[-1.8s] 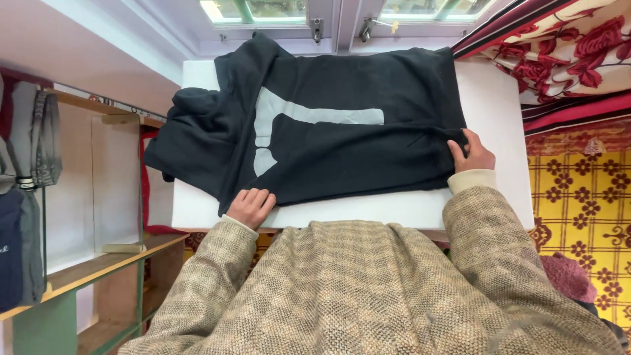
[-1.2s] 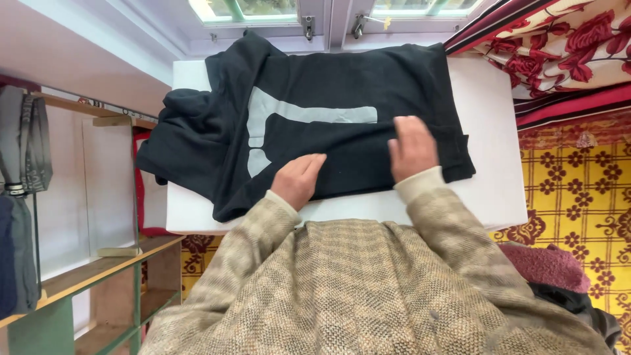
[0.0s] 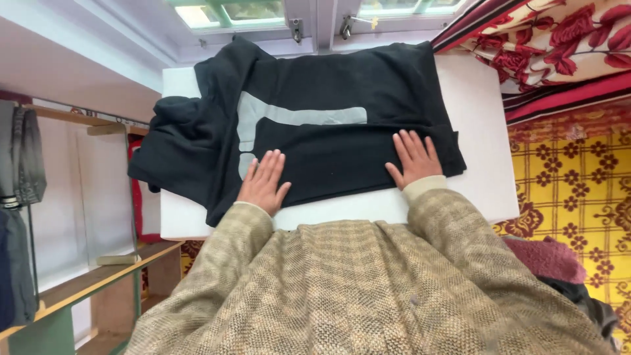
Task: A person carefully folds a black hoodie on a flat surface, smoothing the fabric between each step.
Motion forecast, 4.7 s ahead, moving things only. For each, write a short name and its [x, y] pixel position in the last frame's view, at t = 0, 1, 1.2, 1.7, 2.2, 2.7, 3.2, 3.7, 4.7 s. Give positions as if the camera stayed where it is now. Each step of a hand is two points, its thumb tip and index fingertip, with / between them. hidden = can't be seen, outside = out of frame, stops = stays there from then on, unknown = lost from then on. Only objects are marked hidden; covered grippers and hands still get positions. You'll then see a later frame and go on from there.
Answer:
black hoodie: [304, 126] [307, 133] [306, 133] [307, 148] [306, 164] [299, 164] [299, 152] [292, 148] [303, 135]
left hand: [294, 186]/[286, 158] [245, 215]/[251, 199] [241, 213]/[247, 201] [226, 234]/[231, 225] [226, 256]/[231, 246] [186, 186]/[171, 171] [134, 157]/[124, 156] [166, 139]/[153, 133] [287, 115]/[274, 91]
right hand: [386, 167]/[395, 137] [423, 184]/[414, 164] [428, 173]/[418, 160] [435, 201]/[425, 192] [427, 236]/[417, 222] [401, 213]/[401, 191] [379, 183]/[376, 162] [376, 178]/[372, 157] [390, 89]/[398, 66]

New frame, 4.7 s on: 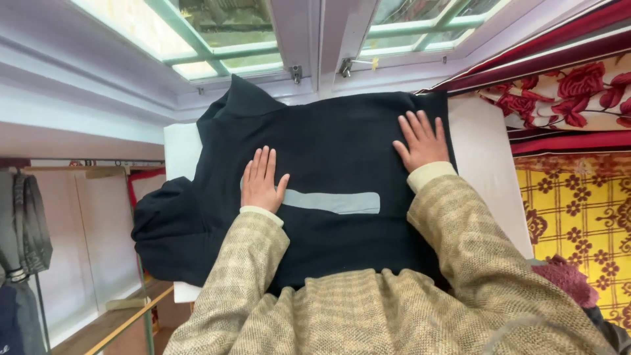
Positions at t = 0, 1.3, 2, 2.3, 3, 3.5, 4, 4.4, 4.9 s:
left hand: [290, 176]/[275, 151] [265, 123]/[247, 104] [216, 108]/[204, 113] [165, 51]/[163, 51] [220, 102]/[217, 107] [232, 109]/[219, 106] [258, 115]/[257, 106] [241, 132]/[224, 111] [298, 150]/[287, 122]
right hand: [393, 142]/[399, 117] [388, 107]/[398, 84] [403, 109]/[402, 96] [404, 109]/[403, 96] [403, 108]/[402, 96] [404, 103]/[408, 89] [371, 111]/[373, 85] [363, 126]/[372, 97] [320, 151]/[322, 121]

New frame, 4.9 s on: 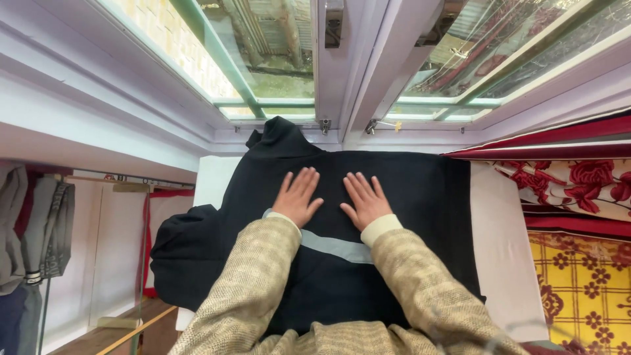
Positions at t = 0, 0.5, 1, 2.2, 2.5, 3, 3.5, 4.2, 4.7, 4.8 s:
black hoodie: [321, 237] [323, 241] [323, 253] [311, 292] [310, 285] [313, 267] [315, 266] [308, 272] [311, 277] [310, 279]
left hand: [321, 200]/[315, 173] [261, 160]/[255, 152] [241, 186]/[237, 181] [213, 255]/[220, 249] [211, 263]/[211, 241] [237, 275]/[240, 259] [228, 280]/[233, 259] outside/[217, 343] [227, 333]/[222, 339] [221, 342]/[221, 347]
right hand: [342, 203]/[347, 177] [434, 172]/[433, 159] [451, 202]/[453, 193] [457, 268]/[456, 255] [458, 266]/[457, 253] [464, 267]/[459, 256] [465, 271]/[457, 260] [410, 300]/[409, 277] [406, 302]/[405, 284] [407, 300]/[406, 284]

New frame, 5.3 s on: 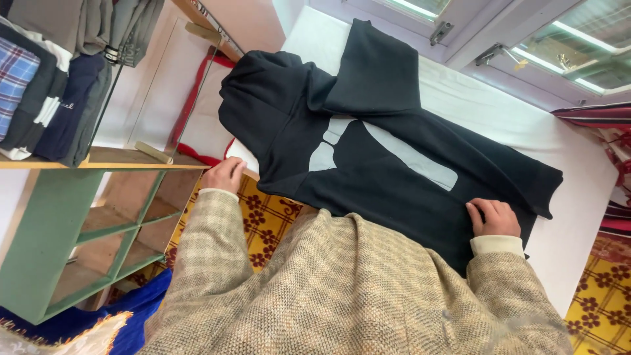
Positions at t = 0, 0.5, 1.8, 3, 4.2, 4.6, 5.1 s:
black hoodie: [375, 150] [371, 150] [367, 159] [388, 157] [380, 163] stops
left hand: [245, 164]/[244, 166] [303, 95]/[297, 96] [353, 54]/[332, 34] [316, 94]/[309, 86] [309, 113]/[298, 111] [363, 115]/[359, 89] [330, 109]/[327, 87]
right hand: [469, 204]/[474, 202] [468, 197]/[477, 198] [472, 267]/[474, 265] [339, 233]/[319, 213] [527, 223]/[523, 215] [470, 168]/[491, 148] [520, 196]/[550, 183]

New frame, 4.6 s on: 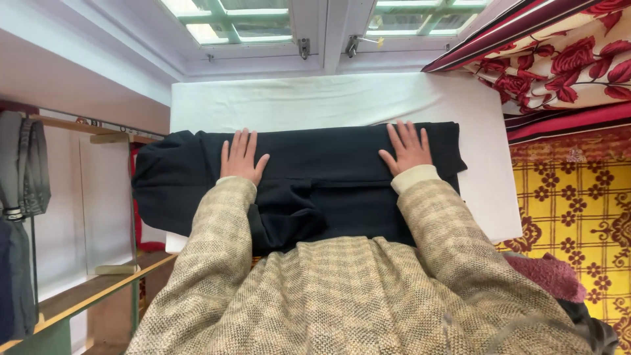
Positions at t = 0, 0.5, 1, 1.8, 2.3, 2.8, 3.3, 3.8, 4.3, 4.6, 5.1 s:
left hand: [266, 152]/[252, 131] [234, 161]/[223, 144] [246, 246]/[236, 246] [246, 209]/[243, 180] [248, 167]/[244, 161] [254, 150]/[249, 147] [213, 175]/[221, 178] [280, 210]/[283, 202] [289, 183]/[287, 184] [306, 169]/[304, 147] [285, 161]/[270, 136]
right hand: [380, 149]/[387, 124] [432, 152]/[448, 129] [295, 243]/[278, 209] [382, 148]/[393, 140] [432, 154]/[436, 151] [446, 159]/[452, 154] [430, 194]/[421, 198] [344, 226]/[343, 228] [328, 168]/[320, 155] [331, 166]/[329, 140] [363, 163]/[366, 136]

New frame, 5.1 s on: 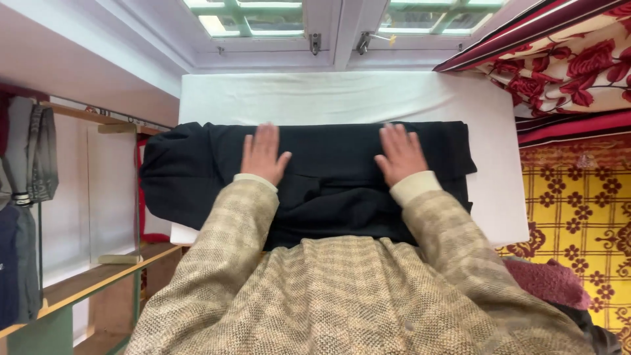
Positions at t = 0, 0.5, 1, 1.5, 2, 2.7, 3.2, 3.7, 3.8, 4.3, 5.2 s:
left hand: [296, 155]/[282, 129] [271, 153]/[257, 127] [284, 150]/[273, 126] [265, 134]/[256, 121] [259, 125]/[255, 123] [295, 159]/[291, 142] [284, 165]/[283, 145] [290, 152]/[288, 135] [308, 149]/[307, 130] [269, 141]/[251, 118] [237, 186]/[256, 171]
right hand: [374, 160]/[379, 133] [437, 162]/[446, 137] [417, 152]/[427, 124] [426, 128]/[432, 114] [426, 114]/[435, 105] [407, 169]/[408, 141] [457, 172]/[455, 161] [438, 155]/[436, 143] [394, 153]/[397, 130] [462, 157]/[481, 133] [405, 226]/[401, 194]

